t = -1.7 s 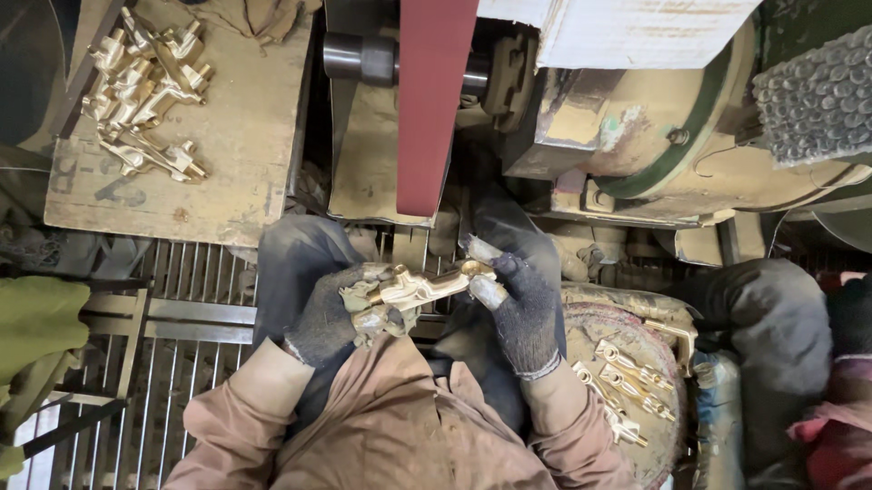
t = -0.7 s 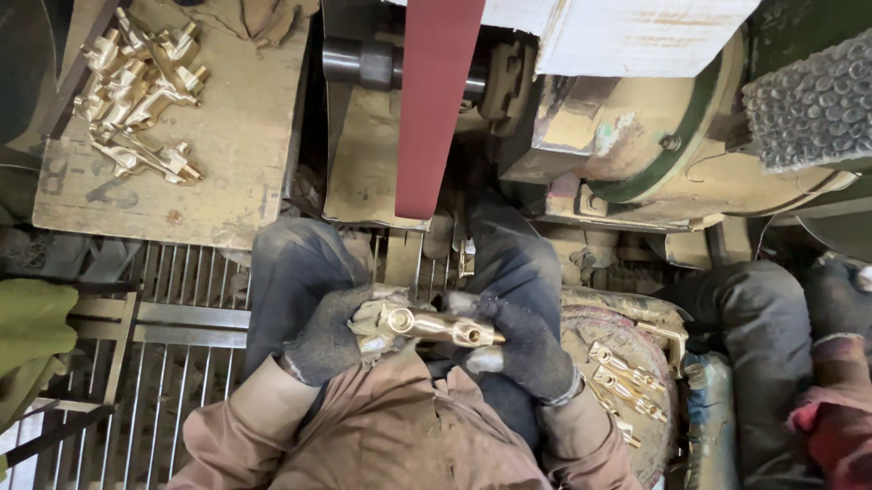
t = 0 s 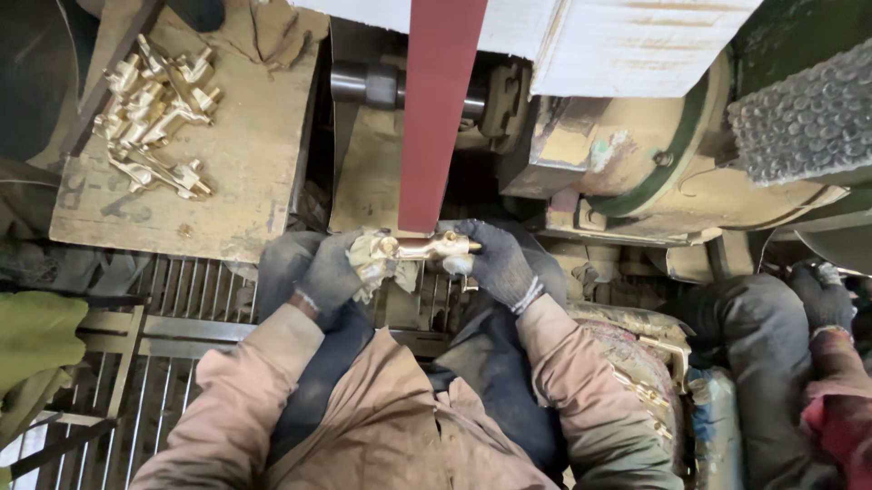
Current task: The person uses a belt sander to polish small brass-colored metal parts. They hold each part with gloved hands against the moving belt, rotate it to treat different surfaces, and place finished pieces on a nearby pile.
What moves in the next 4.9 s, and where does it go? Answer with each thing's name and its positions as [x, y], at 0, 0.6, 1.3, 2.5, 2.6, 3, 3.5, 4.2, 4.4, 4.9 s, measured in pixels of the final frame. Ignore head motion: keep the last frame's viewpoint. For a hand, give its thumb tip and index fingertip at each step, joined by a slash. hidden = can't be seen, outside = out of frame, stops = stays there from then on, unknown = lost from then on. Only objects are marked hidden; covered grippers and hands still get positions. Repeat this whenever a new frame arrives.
brass tap body: [425, 248] [421, 236] [416, 237] [418, 237] [419, 237] [423, 238] [437, 292] [436, 244] [433, 252] [443, 328]
dirty beige rag: [379, 263] [393, 258] [396, 256] [397, 265] [398, 263] [398, 274] [387, 309] [403, 263] [393, 268] [379, 347]
left hand: [396, 269]/[392, 233] [399, 231]/[404, 225] [401, 223]/[404, 224] [404, 242]/[407, 226] [408, 241]/[411, 223] [409, 250]/[417, 237] [391, 305]/[403, 279] [411, 237]/[421, 229] [396, 258]/[395, 237] [402, 348]/[406, 305]
right hand: [445, 264]/[447, 231] [447, 234]/[445, 225] [446, 217]/[446, 228] [457, 219]/[448, 225] [459, 217]/[447, 227] [465, 226]/[458, 244] [469, 309]/[467, 289] [469, 247]/[463, 236] [464, 262]/[459, 239] [471, 354]/[462, 301]

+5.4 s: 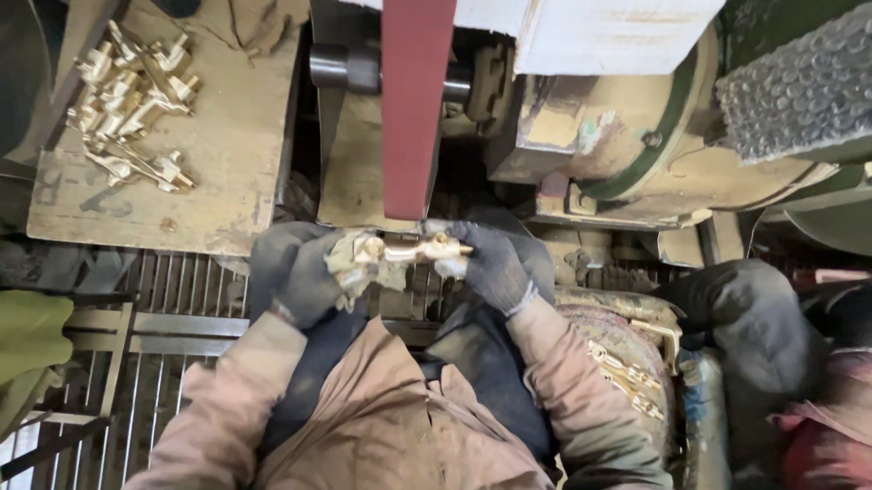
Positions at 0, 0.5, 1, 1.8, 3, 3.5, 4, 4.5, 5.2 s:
brass tap body: [409, 250] [406, 229] [401, 232] [486, 307] [618, 371] hidden hidden hidden hidden
brass tap body: [112, 167] [112, 167] [112, 167] [112, 167] [112, 167] [112, 167] [112, 167] [109, 159] [160, 229]
dirty beige rag: [362, 267] [375, 250] [373, 260] [319, 281] [289, 264] [232, 273] [121, 179] [106, 167] [125, 212]
left hand: [373, 270]/[373, 239] [382, 233]/[386, 212] [373, 240]/[381, 226] [302, 282]/[318, 246] [303, 267]/[270, 240] [255, 281]/[227, 253] [107, 156]/[98, 142] [111, 152]/[73, 135] [126, 205]/[101, 183]
right hand: [435, 267]/[435, 233] [430, 229]/[429, 209] [437, 229]/[430, 225] [481, 352]/[496, 303] [638, 380]/[643, 361] [451, 309]/[450, 292] [451, 297]/[449, 275] stops

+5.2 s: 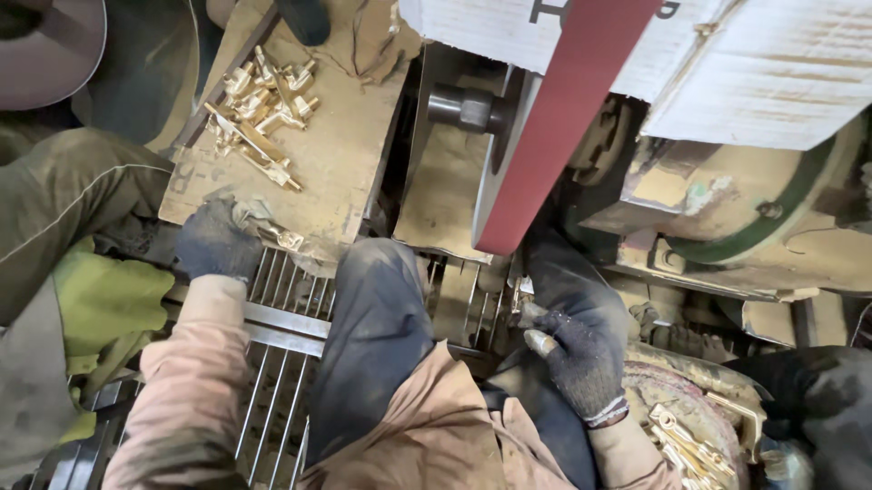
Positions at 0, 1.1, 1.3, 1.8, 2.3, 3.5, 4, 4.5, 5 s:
brass tap body: [270, 231] [492, 376] [507, 359] [506, 279] [500, 264] [492, 260] [486, 261] [495, 294] [491, 336]
dirty beige rag: [248, 214] [456, 352] [450, 341] [460, 283] [463, 268] [471, 291] [470, 283] [445, 300] [441, 318]
left hand: [250, 207]/[235, 187] [467, 369]/[480, 342] [459, 366]/[468, 328] [476, 300]/[478, 268] [489, 278]/[488, 247] [486, 291]/[491, 275] [481, 266]/[488, 261] [450, 313]/[462, 281] [448, 348]/[457, 303]
right hand: [531, 337]/[534, 318] [539, 394]/[537, 382] [541, 391]/[542, 334] [528, 297]/[542, 262] [522, 277]/[538, 255] [512, 227]/[514, 211] [515, 218]/[508, 224] [536, 291]/[529, 270] [531, 363]/[535, 317]

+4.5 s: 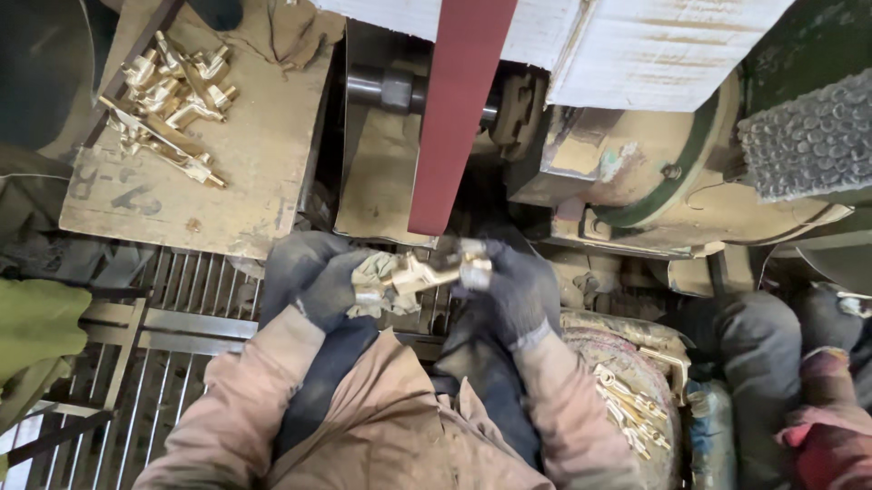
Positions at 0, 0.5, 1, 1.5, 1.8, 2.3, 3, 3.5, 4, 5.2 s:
brass tap body: [433, 274] [432, 315] [411, 245] [410, 235] [402, 229] [408, 237] [408, 237] [402, 236] [424, 268] [424, 301]
dirty beige rag: [383, 284] [379, 303] [361, 244] [377, 240] [383, 239] [372, 238] [375, 236] [376, 240] [383, 273] [390, 307]
left hand: [389, 297]/[400, 264] [388, 331]/[395, 286] [382, 249]/[387, 212] [390, 216]/[391, 194] [395, 213]/[392, 203] [387, 227]/[391, 201] [386, 216]/[392, 204] [384, 206]/[398, 216] [390, 272]/[389, 244] [408, 292]/[410, 266]
right hand: [469, 266]/[463, 246] [468, 335]/[470, 291] [450, 263]/[457, 241] [445, 233]/[436, 233] [443, 221]/[435, 228] [447, 243]/[441, 233] [445, 249]/[440, 232] [435, 245]/[430, 244] [446, 292]/[444, 264] [402, 299]/[395, 275]

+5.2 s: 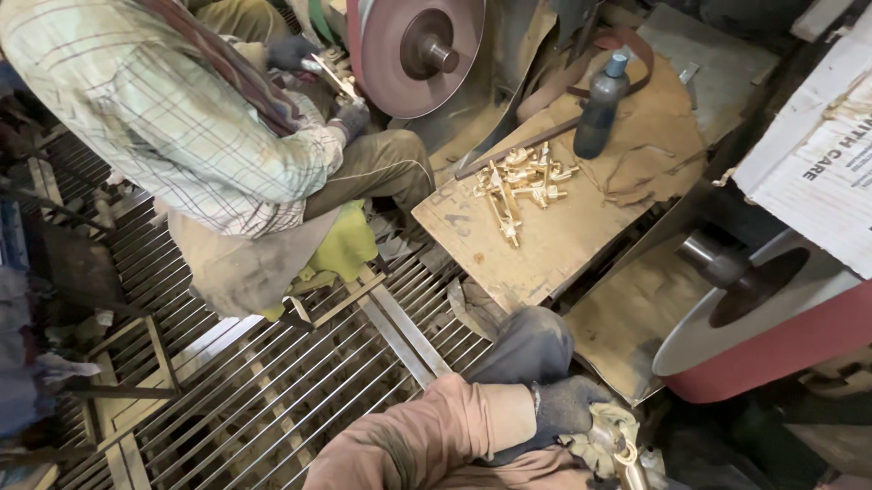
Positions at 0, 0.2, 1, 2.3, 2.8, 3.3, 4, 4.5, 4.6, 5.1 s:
brass tap body: [631, 463] [642, 463] [663, 475] [670, 412] [667, 409] [672, 414] [669, 410] [672, 417] [676, 421] [682, 479]
dirty beige rag: [599, 441] [602, 432] [614, 436] [628, 397] [626, 399] [628, 400] [629, 405] [625, 416] [625, 420] [627, 437]
left hand: [629, 443]/[642, 422] [627, 424]/[638, 405] [628, 418]/[650, 426] [650, 391]/[662, 386] [652, 380]/[660, 383] [647, 388]/[660, 383] [649, 392]/[663, 390] [651, 401]/[657, 406] [647, 410]/[652, 413] [638, 449]/[655, 437]
right hand: [605, 442]/[608, 417] [614, 451]/[618, 426] outside [697, 436]/[702, 423] [704, 419]/[688, 424] [707, 434]/[704, 421] [718, 429]/[702, 423] [727, 431]/[706, 444] [731, 451]/[710, 454] outside

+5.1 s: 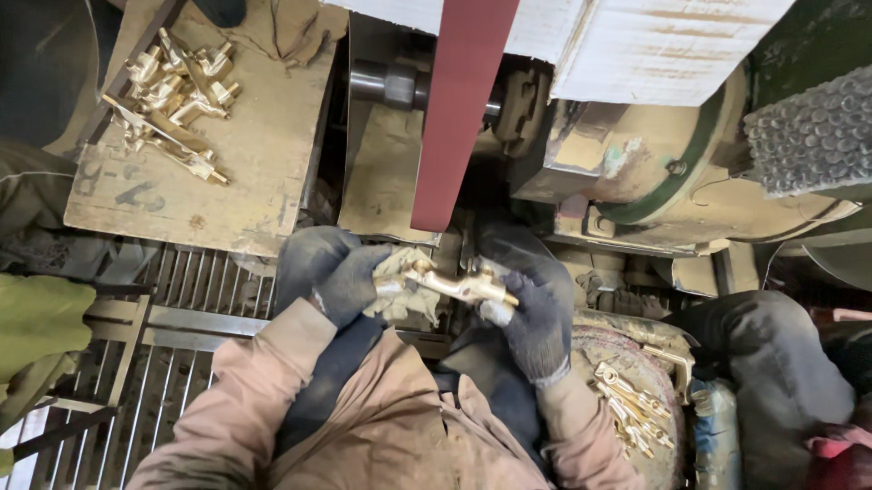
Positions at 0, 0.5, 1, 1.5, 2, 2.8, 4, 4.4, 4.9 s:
brass tap body: [455, 286] [451, 246] [440, 249] [433, 236] [424, 237] [475, 309] [608, 461] hidden hidden
dirty beige rag: [403, 287] [413, 257] [394, 262] [398, 254] [391, 257] [390, 281] [250, 264] [310, 259] [223, 225]
left hand: [414, 291]/[424, 269] [424, 236]/[433, 228] [400, 253]/[411, 235] [399, 233]/[411, 217] [397, 230]/[408, 226] [392, 272]/[403, 257] [250, 265]/[238, 243] [314, 276]/[298, 229] [254, 211]/[218, 196]
right hand: [486, 305]/[488, 280] [483, 254]/[476, 241] [469, 257]/[468, 235] [461, 234]/[455, 229] [455, 231]/[449, 247] [475, 357]/[489, 319] [627, 482]/[642, 460] [625, 414]/[632, 392] [459, 308]/[462, 295]

